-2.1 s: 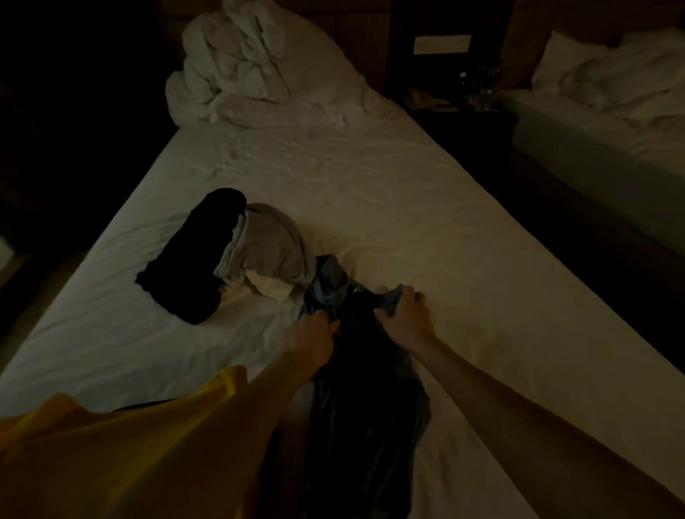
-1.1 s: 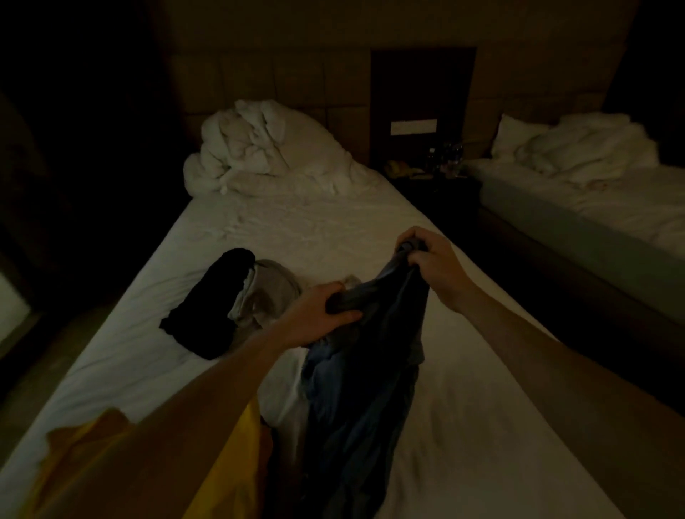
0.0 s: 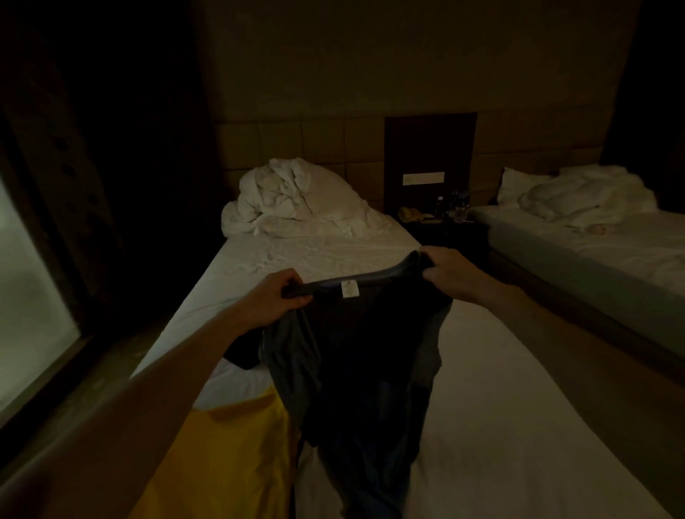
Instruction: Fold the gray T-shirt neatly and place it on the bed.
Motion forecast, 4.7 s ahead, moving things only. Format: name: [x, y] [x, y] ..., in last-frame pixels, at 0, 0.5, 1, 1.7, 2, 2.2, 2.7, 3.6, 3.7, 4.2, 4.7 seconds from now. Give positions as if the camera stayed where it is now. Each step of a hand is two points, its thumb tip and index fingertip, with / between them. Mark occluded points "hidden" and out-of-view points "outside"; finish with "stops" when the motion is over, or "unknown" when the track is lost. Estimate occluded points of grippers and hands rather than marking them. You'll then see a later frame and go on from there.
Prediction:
blue-gray T-shirt: [364, 375] [365, 370] [393, 324] [373, 317] [375, 363] [374, 381] [381, 394] [383, 405] [383, 402] [389, 397] [374, 403]
left hand: [311, 298]/[301, 295] [291, 280]/[292, 285] [241, 142]/[245, 150] [312, 188]/[294, 199] [321, 288]/[317, 292] [325, 316]/[325, 318] [321, 330]/[319, 323] [297, 332]/[285, 339] [313, 331]/[301, 328] [337, 341]/[335, 337] [337, 378]/[322, 366]
right hand: [424, 276]/[417, 272] [426, 235]/[433, 246] [468, 141]/[475, 149] [412, 171]/[424, 183] [384, 270]/[394, 272] [381, 309]/[389, 309] [389, 318]/[399, 318] [429, 314]/[435, 317] [424, 316]/[429, 318] [417, 327]/[416, 317] [361, 363]/[360, 342]

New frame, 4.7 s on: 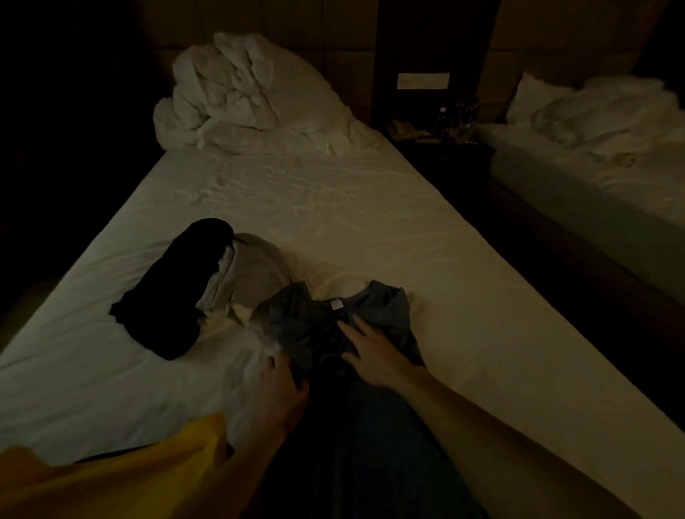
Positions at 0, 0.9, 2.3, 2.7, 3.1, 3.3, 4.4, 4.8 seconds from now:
blue-gray T-shirt: [359, 412] [369, 475] [367, 453] [366, 440] [358, 410] [358, 388] [353, 367] [351, 347]
left hand: [306, 376]/[284, 356] outside outside outside [284, 473]/[289, 460] [280, 386]/[278, 388] [276, 309]/[271, 310] [258, 312]/[257, 310]
right hand: [342, 353]/[340, 319] outside outside outside [482, 465]/[484, 473] [451, 370]/[440, 363] [382, 282]/[383, 271] [424, 271]/[416, 264]

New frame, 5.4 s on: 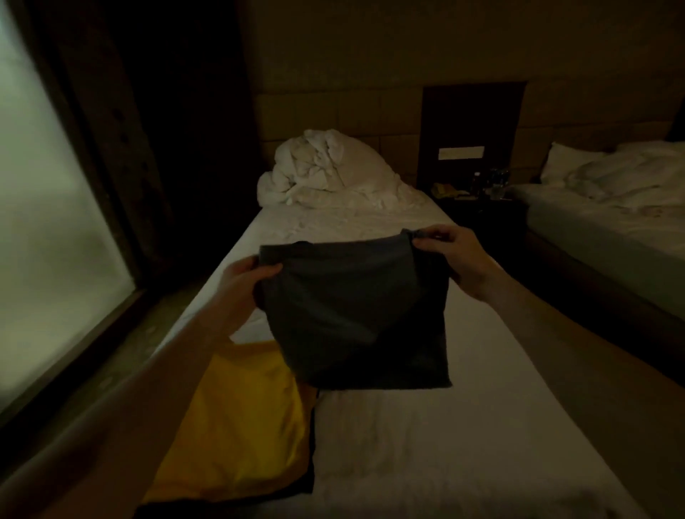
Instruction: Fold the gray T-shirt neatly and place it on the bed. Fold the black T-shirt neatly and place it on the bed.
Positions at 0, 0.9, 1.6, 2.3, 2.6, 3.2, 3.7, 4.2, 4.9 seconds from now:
blue-gray T-shirt: [362, 312] [241, 410] [266, 375] stops
black T-shirt with smiley face: [281, 278] [281, 278] [281, 278] [281, 278] [284, 262] [318, 258] [381, 283] [372, 304] [341, 297]
left hand: [281, 268]/[283, 260] [176, 345]/[177, 339] [254, 303]/[253, 289] [283, 303]/[279, 292] [259, 257]/[261, 261] [327, 229]/[310, 207] [369, 200]/[368, 231] [394, 250]/[401, 191] [315, 235]/[303, 232]
right hand: [411, 243]/[410, 239] [287, 325]/[290, 322] [325, 312]/[327, 301] [317, 292]/[317, 285] [299, 290]/[303, 276] [339, 221]/[346, 203] [407, 220]/[405, 210] [385, 235]/[379, 209] [412, 253]/[404, 255]

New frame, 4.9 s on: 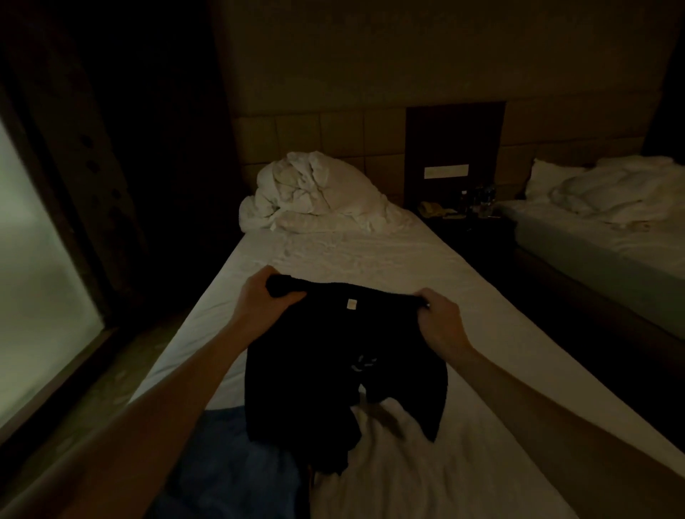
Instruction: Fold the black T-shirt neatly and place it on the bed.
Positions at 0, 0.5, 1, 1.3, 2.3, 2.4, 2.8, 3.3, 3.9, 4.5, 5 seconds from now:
black T-shirt with smiley face: [337, 358] [345, 331] [363, 314] [385, 306] [415, 314] [411, 332] [397, 397] [401, 422] [402, 440] [416, 433] [417, 434]
left hand: [303, 290]/[289, 287] [280, 259]/[281, 257] [286, 226]/[283, 247] [282, 152]/[272, 180] [334, 139]/[296, 150] [344, 189]/[316, 202] [356, 312]/[343, 325] [349, 326]/[339, 330] [297, 373]/[282, 383] [366, 328]/[365, 329] [373, 393]/[368, 372]
right hand: [419, 304]/[408, 305] [424, 283]/[420, 240] [486, 195]/[471, 194] [511, 117]/[505, 135] [528, 115]/[525, 138] [486, 172]/[487, 188] [425, 302]/[432, 310] [424, 333]/[437, 336] [459, 369]/[465, 370] [487, 377]/[498, 379] [446, 333]/[454, 335]

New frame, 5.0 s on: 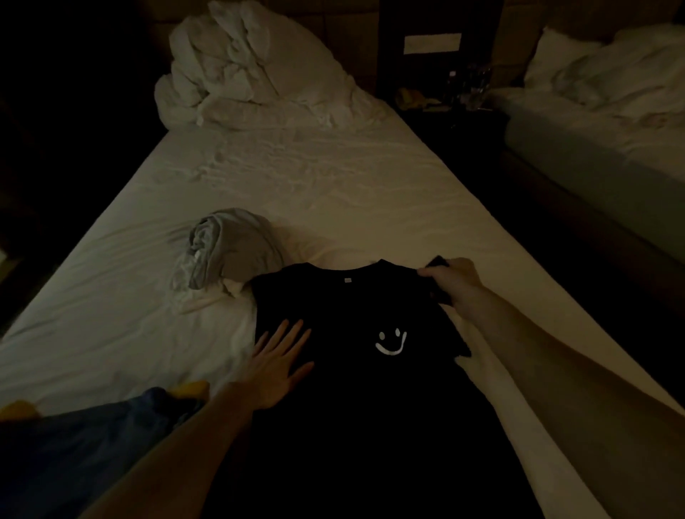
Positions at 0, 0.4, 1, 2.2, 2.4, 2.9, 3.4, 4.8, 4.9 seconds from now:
black T-shirt with smiley face: [369, 396] [355, 421] [364, 494] [352, 503] [350, 494] [350, 469] [349, 465] [346, 351] [347, 346]
left hand: [308, 361]/[308, 325] [299, 389]/[289, 340] outside outside outside outside outside [267, 276]/[270, 280] [273, 281]/[264, 283]
right hand: [415, 273]/[425, 274] [348, 296]/[346, 296] outside/[472, 509] outside outside outside outside [390, 260]/[389, 264] [391, 264]/[390, 267]

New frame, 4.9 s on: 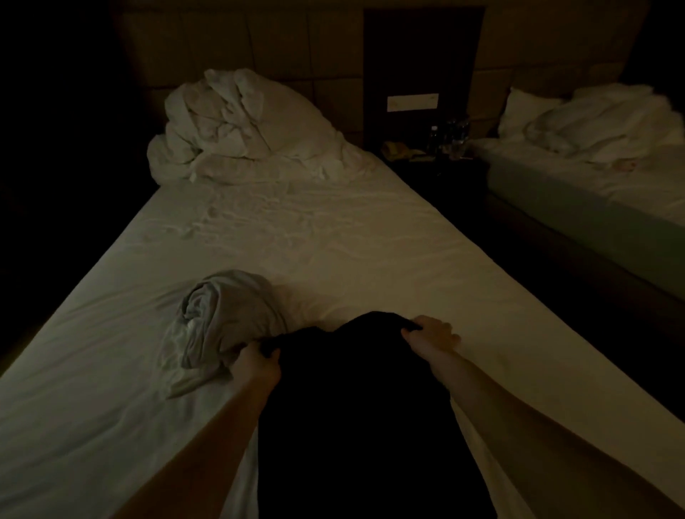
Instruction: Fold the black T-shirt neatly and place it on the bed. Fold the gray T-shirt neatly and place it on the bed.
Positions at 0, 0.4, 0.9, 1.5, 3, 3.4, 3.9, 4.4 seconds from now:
black T-shirt with smiley face: [362, 423] [357, 415] [359, 396] [354, 402] outside outside outside outside
left hand: [276, 352]/[265, 354] [276, 362]/[267, 355] [256, 339]/[268, 328] [27, 414]/[67, 379] outside outside [153, 404]/[156, 364] [195, 332]/[198, 339]
right hand: [405, 326]/[404, 328] [387, 335]/[393, 329] [422, 312]/[410, 294] [612, 338]/[561, 257] outside/[110, 499] [138, 510]/[134, 495] [226, 370]/[232, 339] [210, 341]/[212, 308]

